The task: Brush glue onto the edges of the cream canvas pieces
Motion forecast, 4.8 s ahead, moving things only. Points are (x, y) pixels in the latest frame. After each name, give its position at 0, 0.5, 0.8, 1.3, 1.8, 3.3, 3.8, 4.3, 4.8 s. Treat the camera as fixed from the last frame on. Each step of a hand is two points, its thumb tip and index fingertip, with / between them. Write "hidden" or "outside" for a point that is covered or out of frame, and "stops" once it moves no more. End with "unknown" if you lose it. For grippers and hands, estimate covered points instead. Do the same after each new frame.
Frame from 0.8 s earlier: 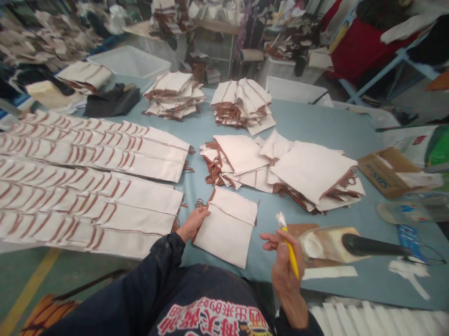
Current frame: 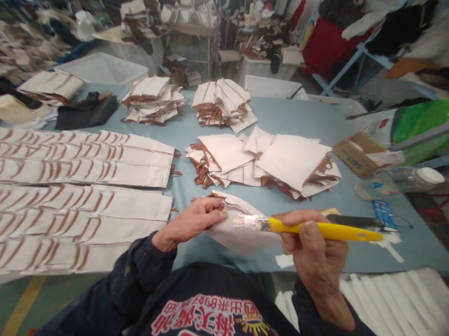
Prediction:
cream canvas piece with brown trim: (239, 230) (254, 255) (259, 265) (260, 275) (263, 276) (246, 215) (242, 209) (244, 208) (239, 209)
yellow-handled glue brush: (307, 228) (329, 240) (351, 253) (354, 272) (352, 296) (316, 266) (308, 243) (305, 251) (294, 255)
left hand: (230, 215)/(226, 221) (247, 234)/(240, 239) (246, 239)/(238, 244) (249, 248)/(240, 253) (248, 249)/(237, 251) (229, 239)/(235, 252) (229, 233)/(235, 244) (232, 231)/(238, 243) (229, 231)/(234, 243)

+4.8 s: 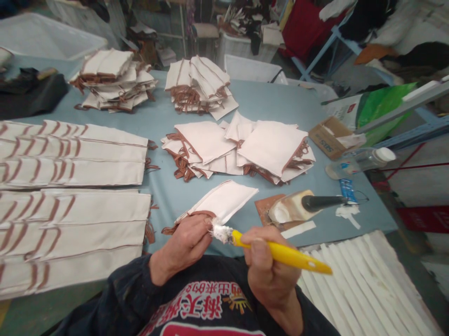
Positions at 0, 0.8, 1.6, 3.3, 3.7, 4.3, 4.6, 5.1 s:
cream canvas piece with brown trim: (219, 203) (230, 247) (220, 227) hidden hidden (203, 214) (208, 212) (220, 214)
yellow-handled glue brush: (271, 250) (277, 236) (251, 220) (303, 227) (291, 221) (298, 227) (299, 227) (288, 236)
left hand: (209, 228)/(214, 239) (220, 232)/(216, 242) (215, 244)/(221, 251) unknown
right hand: (252, 240)/(239, 246) (260, 228)/(250, 233) (250, 221)/(244, 215) (299, 218)/(297, 218) (286, 214)/(285, 215) (301, 222)/(294, 221) (298, 226)/(295, 221) (288, 243)/(281, 232)

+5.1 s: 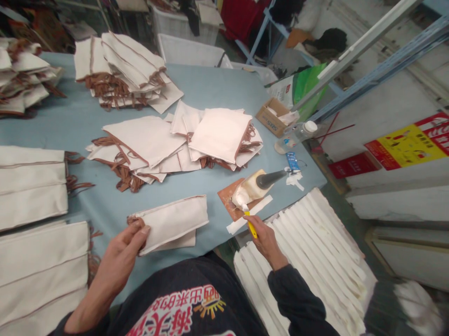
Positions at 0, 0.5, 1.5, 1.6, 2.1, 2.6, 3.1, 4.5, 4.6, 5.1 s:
cream canvas piece with brown trim: (171, 224) (171, 228) (173, 234) (170, 234) (158, 259) (162, 268) (163, 266) (148, 227) stops
yellow-handled glue brush: (248, 219) (249, 219) (254, 214) (255, 214) (199, 241) (201, 239) (189, 233) (198, 247) (208, 236) (214, 218)
left hand: (153, 230)/(147, 231) (155, 234)/(149, 241) (155, 238)/(156, 245) (153, 239)/(151, 248) (139, 257)/(133, 263) (131, 265)/(126, 275) (135, 261)/(132, 270) (144, 259)/(160, 261) (144, 258)/(161, 260) (143, 255)/(161, 256)

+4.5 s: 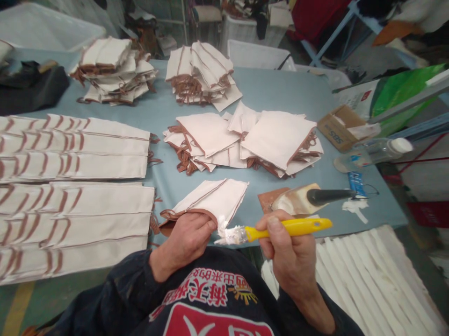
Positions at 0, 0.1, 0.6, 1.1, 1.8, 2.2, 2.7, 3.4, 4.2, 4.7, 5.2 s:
cream canvas piece with brown trim: (212, 202) (211, 201) (211, 200) (214, 207) (236, 234) (227, 234) (213, 240) (209, 213) (219, 232) (224, 227) (217, 196)
yellow-handled glue brush: (275, 231) (283, 224) (282, 211) (283, 218) (286, 208) (272, 199) (244, 221) (305, 253) (273, 225) (289, 227) (276, 240)
left hand: (208, 226)/(217, 233) (207, 226)/(218, 233) (206, 223)/(219, 230) (209, 214)/(216, 219) (217, 221)/(215, 222) (224, 236)/(222, 238) (199, 216)/(202, 231) (216, 218)/(202, 231) (214, 221)/(201, 230) (220, 219)/(207, 229) (210, 217)/(205, 233)
right hand: (277, 211)/(262, 229) (282, 206)/(267, 224) (285, 199)/(271, 212) (292, 202)/(276, 214) (293, 199)/(269, 204) (269, 199)/(259, 190) (238, 223)/(231, 213) (311, 247)/(281, 248) (276, 228)/(256, 223) (285, 225)/(263, 219) (267, 234)/(250, 231)

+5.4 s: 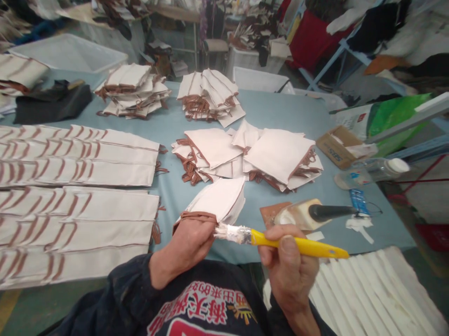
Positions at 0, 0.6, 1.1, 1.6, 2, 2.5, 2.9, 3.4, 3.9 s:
cream canvas piece with brown trim: (216, 203) (212, 207) (215, 207) (209, 220) (210, 221) (217, 198) (213, 206) (214, 215) (219, 214)
yellow-handled glue brush: (281, 242) (275, 227) (267, 236) (255, 215) (256, 221) (327, 254) (286, 274) (292, 269) (280, 252)
left hand: (211, 228)/(212, 242) (208, 233)/(217, 237) (211, 235)/(219, 239) (205, 235)/(202, 235) (200, 209)/(199, 206) (207, 217)/(199, 234) (200, 227)/(207, 240) (202, 234)/(210, 249) (209, 234)/(207, 251)
right hand: (287, 233)/(267, 239) (264, 220)/(252, 230) (264, 222)/(252, 233) (256, 212)/(247, 212) (257, 215)/(248, 217) (308, 241)/(285, 239) (264, 257)/(249, 257) (270, 254)/(254, 256) (279, 237)/(260, 245)

